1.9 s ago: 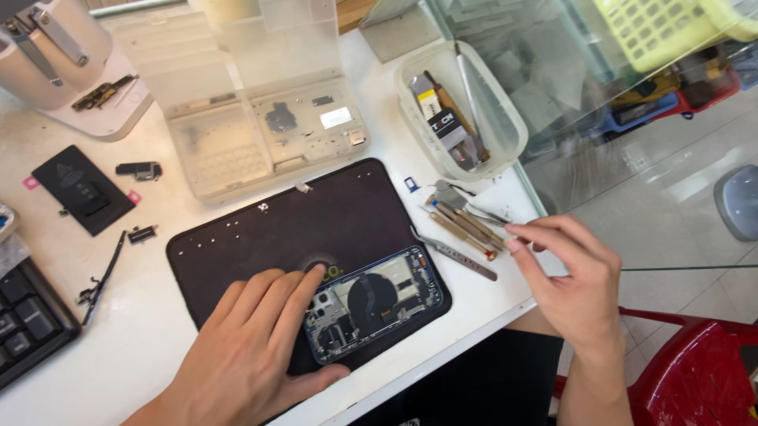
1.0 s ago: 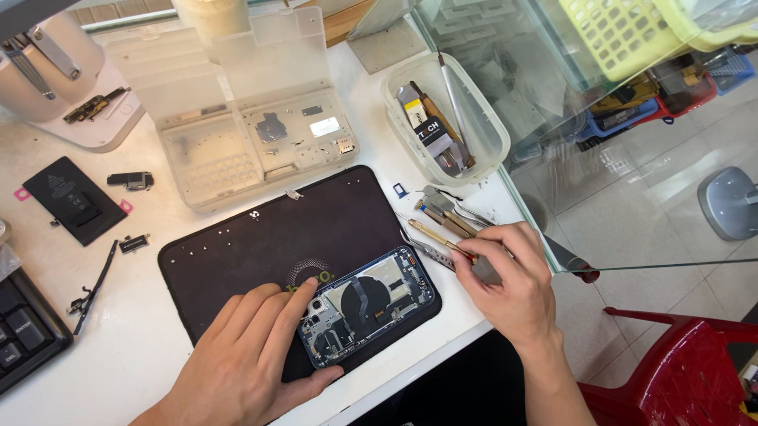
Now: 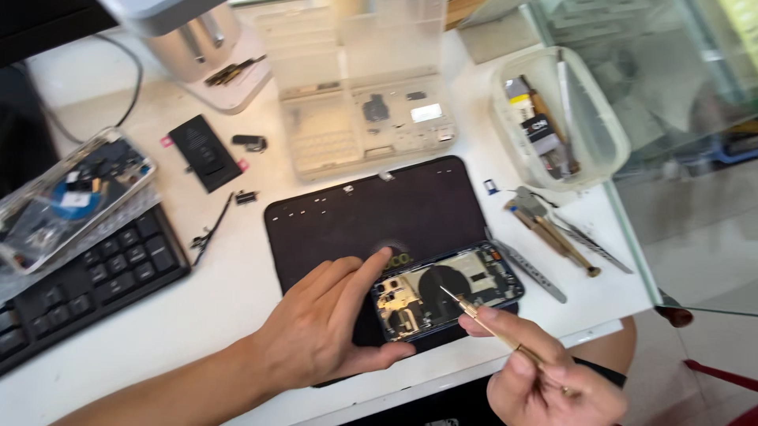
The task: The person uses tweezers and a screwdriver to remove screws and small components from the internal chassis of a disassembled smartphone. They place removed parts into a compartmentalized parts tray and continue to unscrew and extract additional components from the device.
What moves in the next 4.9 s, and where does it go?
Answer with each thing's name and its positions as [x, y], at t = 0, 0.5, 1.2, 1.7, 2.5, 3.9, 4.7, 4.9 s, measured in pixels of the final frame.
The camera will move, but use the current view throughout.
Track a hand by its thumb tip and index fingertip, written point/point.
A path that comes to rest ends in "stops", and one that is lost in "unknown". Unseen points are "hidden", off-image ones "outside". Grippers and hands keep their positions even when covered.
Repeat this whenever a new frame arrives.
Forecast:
gold screwdriver with red-ringed cap: [503, 336] [435, 320] [385, 307] [382, 305] [377, 317] [387, 336] stops
left hand: [406, 353]/[378, 248] [406, 357]/[373, 254] [401, 363]/[375, 257] [398, 365]/[377, 258] [375, 373]/[381, 261] [375, 362]/[379, 265] [379, 365]/[380, 268] [374, 368]/[379, 269]
right hand: [520, 342]/[554, 341] [445, 335]/[465, 332] [402, 355]/[402, 341] [401, 357]/[398, 339] [384, 363]/[387, 338] [386, 356]/[378, 330] [384, 364]/[376, 336] [382, 372]/[375, 340]

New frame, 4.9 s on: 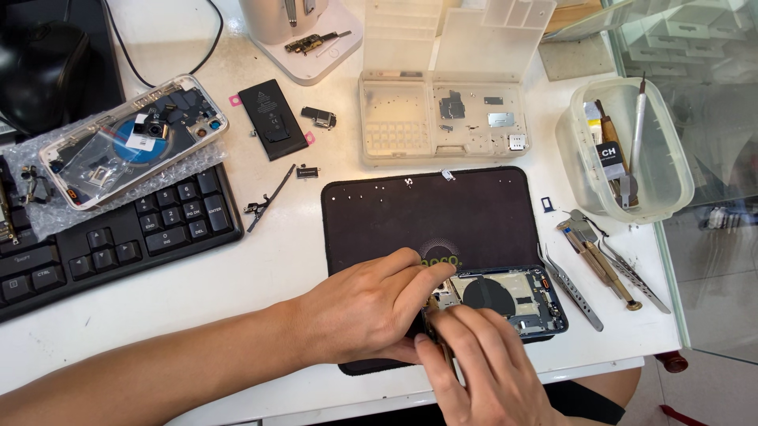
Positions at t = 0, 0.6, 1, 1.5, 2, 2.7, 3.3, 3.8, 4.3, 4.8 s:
gold screwdriver with red-ringed cap: [438, 334] [443, 338] [446, 341] [456, 336] [537, 325] [530, 309] [536, 308] [538, 307] [546, 311] [459, 323]
left hand: [420, 363]/[447, 267] [426, 363]/[444, 263] [426, 363]/[444, 265] [427, 363]/[445, 268] [432, 369]/[449, 261] [462, 320]/[458, 302] [377, 118]/[375, 108] [374, 130]/[374, 115] [400, 217]/[407, 165] [433, 361]/[426, 266]
right hand: [429, 367]/[429, 335] [430, 361]/[424, 327] [431, 370]/[422, 327] [440, 359]/[435, 319] [546, 334]/[573, 300] [540, 313]/[552, 274] [547, 311]/[561, 276] [546, 309]/[560, 275] [552, 317]/[578, 292] [456, 348]/[469, 339]

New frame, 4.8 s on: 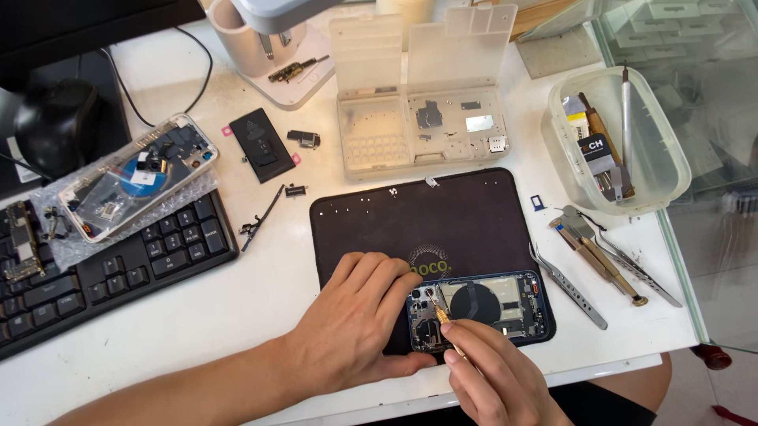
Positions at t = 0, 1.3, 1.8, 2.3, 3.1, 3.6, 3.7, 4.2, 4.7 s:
gold screwdriver with red-ringed cap: [450, 331] [443, 338] [429, 315] [428, 316] [437, 356] [442, 349] [441, 348] [444, 350] [527, 343]
left hand: [425, 370]/[412, 276] [428, 366]/[416, 281] [419, 366]/[414, 281] [413, 368]/[414, 280] [406, 371]/[415, 280] [417, 369]/[415, 282] [411, 375]/[415, 282] [411, 374]/[414, 284] [431, 383]/[420, 278]
right hand: [452, 357]/[457, 347] [435, 357]/[430, 334] [426, 363]/[425, 338] [420, 367]/[419, 335] [416, 377]/[408, 344] [420, 368]/[416, 341] [425, 370]/[415, 344] [430, 369]/[416, 348] [535, 351]/[551, 314]

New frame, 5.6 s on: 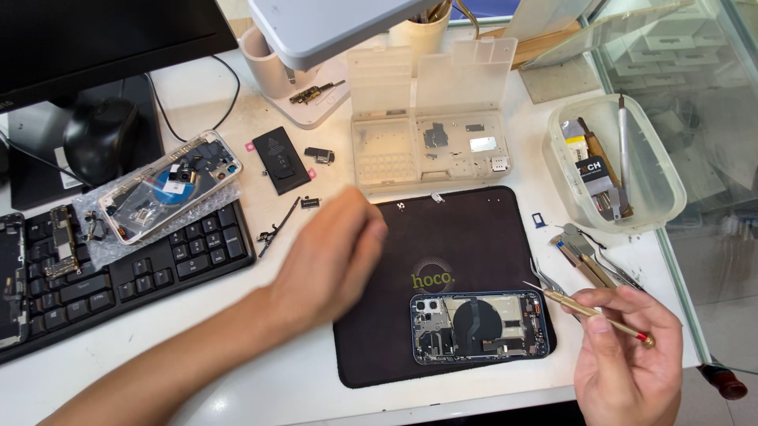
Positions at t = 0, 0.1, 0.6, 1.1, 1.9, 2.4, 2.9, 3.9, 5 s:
opened blue smartphone chassis: [480, 327] [480, 327] [480, 327] [480, 327] [473, 325] [480, 324] [488, 325] [491, 324] [493, 319]
gold screwdriver with red-ringed cap: [595, 316] [597, 313] [599, 306] [599, 309] [572, 276] [562, 287] stops
all-gold screwdriver: [597, 270] [597, 270] [597, 270] [597, 270] [597, 270] [618, 271] [577, 382] [443, 309] [573, 259]
left hand: [381, 231]/[371, 226] [361, 187]/[356, 181] [369, 161]/[367, 155] [365, 159]/[367, 153] [428, 372]/[424, 281] [431, 366]/[428, 278] [439, 370]/[427, 280] [438, 375]/[427, 285] [439, 360]/[424, 277]
right hand: [599, 320]/[620, 299] [602, 315]/[621, 296] [605, 311]/[626, 293] [602, 314]/[625, 295] [582, 297]/[572, 272] [628, 302]/[637, 287] [562, 383]/[550, 345] [471, 356]/[481, 353] [568, 305]/[568, 283]

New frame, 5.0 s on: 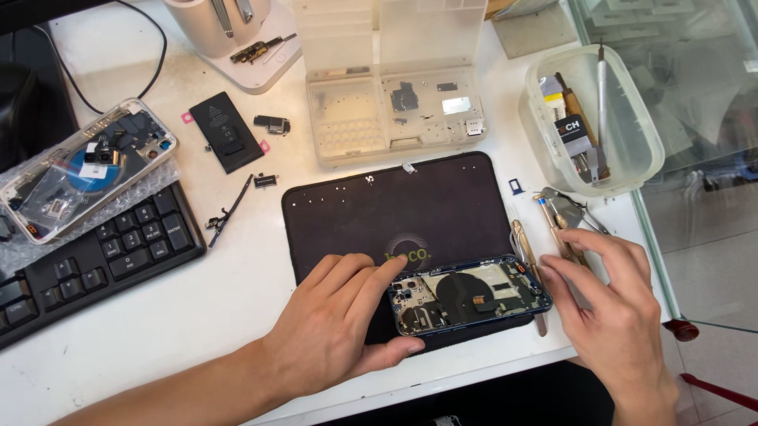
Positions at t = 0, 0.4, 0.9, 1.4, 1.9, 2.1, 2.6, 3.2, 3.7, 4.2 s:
gold screwdriver with red-ringed cap: [526, 248] [529, 252] [603, 312] [511, 323] [486, 342] [438, 319] [430, 313] [432, 326] stops
left hand: [417, 347]/[396, 259] [420, 342]/[392, 259] [419, 362]/[400, 267] [417, 362]/[402, 269] [420, 362]/[400, 266] [422, 360]/[399, 265] [418, 362]/[400, 264] [415, 360]/[401, 266] [412, 367]/[403, 271] [408, 357]/[401, 271]
right hand: [544, 275]/[544, 252] [538, 287]/[547, 259] [602, 319]/[630, 313] [521, 322]/[547, 326] [479, 338]/[511, 334] [449, 354]/[463, 356] [441, 338]/[449, 338] [425, 345]/[422, 324] [425, 345]/[420, 326] [419, 355]/[413, 326]

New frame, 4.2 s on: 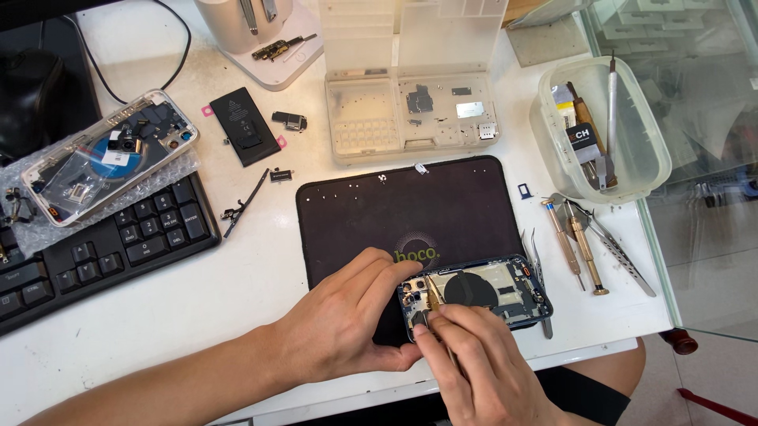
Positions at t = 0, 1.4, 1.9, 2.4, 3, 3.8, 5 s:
gold screwdriver with red-ringed cap: [441, 319] [450, 332] [448, 330] [444, 312] [521, 313] [603, 277] [599, 279]
left hand: [418, 353]/[415, 268] [421, 356]/[412, 265] [421, 354]/[408, 270] [419, 355]/[409, 270] [441, 339]/[439, 286] [348, 141]/[345, 130] [422, 329]/[420, 254]
right hand: [429, 351]/[425, 323] [437, 359]/[424, 323] [438, 367]/[425, 322] [451, 370]/[444, 337] [548, 318]/[551, 271] [618, 284]/[636, 259] [612, 283]/[631, 256]

